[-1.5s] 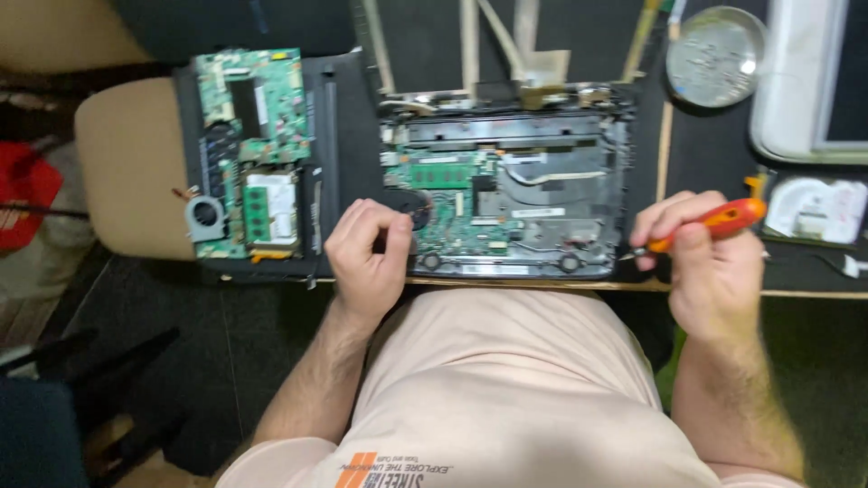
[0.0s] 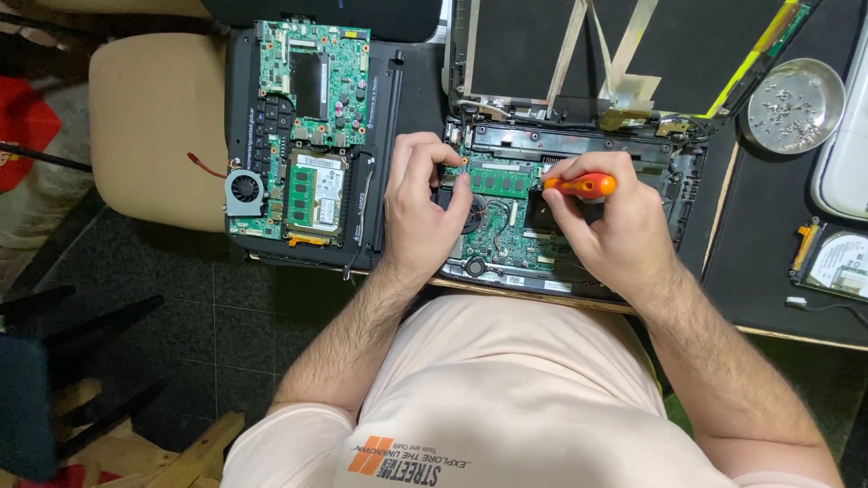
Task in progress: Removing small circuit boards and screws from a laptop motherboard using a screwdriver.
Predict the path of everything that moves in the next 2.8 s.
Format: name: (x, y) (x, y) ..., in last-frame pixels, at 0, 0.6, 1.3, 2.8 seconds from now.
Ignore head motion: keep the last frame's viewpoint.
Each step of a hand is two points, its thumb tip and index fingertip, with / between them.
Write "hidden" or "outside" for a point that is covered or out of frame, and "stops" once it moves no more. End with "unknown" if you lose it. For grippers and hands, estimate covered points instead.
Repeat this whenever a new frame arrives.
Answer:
left hand: (460, 173)/(456, 166) (451, 176)/(456, 172) (456, 176)/(454, 170) (468, 194)/(459, 189)

